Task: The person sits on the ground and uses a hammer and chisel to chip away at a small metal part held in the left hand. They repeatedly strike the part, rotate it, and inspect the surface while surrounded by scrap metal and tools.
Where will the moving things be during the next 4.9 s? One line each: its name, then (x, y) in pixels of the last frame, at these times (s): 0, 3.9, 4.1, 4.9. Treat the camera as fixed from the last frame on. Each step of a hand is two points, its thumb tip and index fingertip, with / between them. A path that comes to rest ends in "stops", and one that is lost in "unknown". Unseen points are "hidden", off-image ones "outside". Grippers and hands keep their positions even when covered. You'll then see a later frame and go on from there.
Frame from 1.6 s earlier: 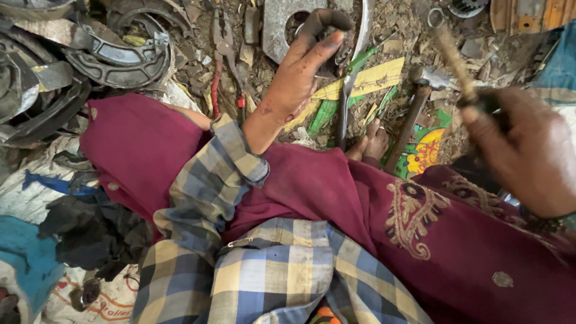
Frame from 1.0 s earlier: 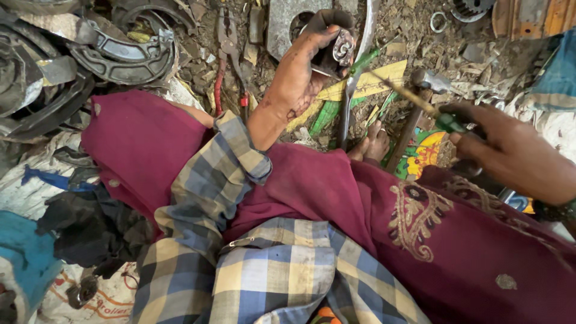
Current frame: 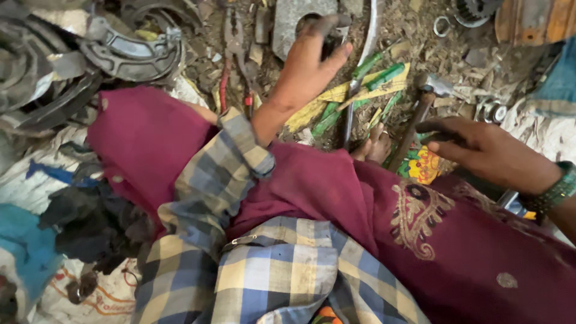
right hand: (431, 148)/(430, 131) outside (488, 57)/(456, 28) (499, 114)/(488, 114)

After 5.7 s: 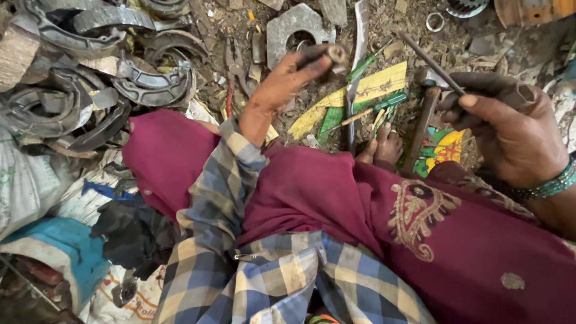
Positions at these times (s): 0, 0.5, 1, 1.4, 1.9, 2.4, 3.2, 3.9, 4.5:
small dark metal motor part: (329, 59) (332, 88) (337, 82) (339, 86) (341, 83) (330, 75) (323, 71) (322, 72) (315, 66)
T-shaped metal socket wrench: (464, 94) (422, 116) (419, 109) (412, 109) (413, 107) (391, 109) (404, 88) (395, 79) (395, 70)
left hand: (327, 65)/(336, 58) (327, 64)/(343, 80) (334, 64)/(344, 55) (340, 65)/(353, 71) (344, 70)/(351, 64) (341, 70)/(344, 60) (330, 61)/(331, 54) (325, 59)/(332, 57) (315, 50)/(324, 51)
right hand: (466, 101)/(457, 81) (424, 125)/(416, 109) (424, 119)/(416, 101) (415, 115)/(408, 98) (415, 114)/(407, 96) (401, 118)/(388, 98) (408, 95)/(451, 75) (417, 85)/(437, 50) (412, 111)/(411, 80)

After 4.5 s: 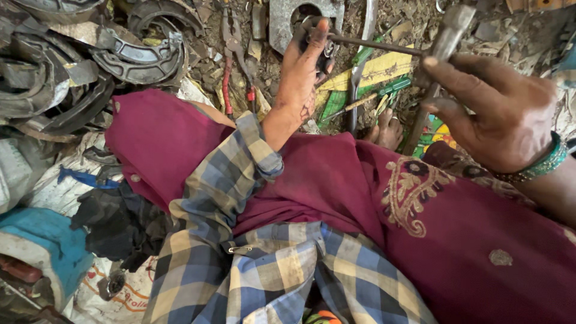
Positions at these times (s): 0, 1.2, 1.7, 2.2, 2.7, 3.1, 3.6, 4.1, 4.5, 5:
small dark metal motor part: (319, 45) (324, 46) (327, 49) (327, 49) (326, 47) (323, 43) (325, 44) (325, 42) (329, 45) (334, 45)
T-shaped metal socket wrench: (412, 52) (413, 52) (420, 50) (415, 53) (416, 51) (413, 53) (414, 49) (413, 55) (414, 65) (420, 76)
left hand: (321, 27)/(328, 29) (327, 32)/(334, 29) (332, 35)/(338, 30) (332, 34)/(338, 33) (329, 32)/(337, 29) (325, 29)/(334, 28) (327, 31)/(333, 27) (326, 30)/(335, 27) (329, 32)/(341, 30) (326, 28)/(341, 23)
right hand: (426, 98)/(430, 64) (441, 73)/(447, 49) (442, 79)/(449, 63) (445, 75)/(451, 45) (444, 69)/(457, 46) (447, 76)/(451, 59) (456, 64)/(464, 43) (453, 68)/(461, 46) (429, 82)/(437, 42) (424, 87)/(422, 69)

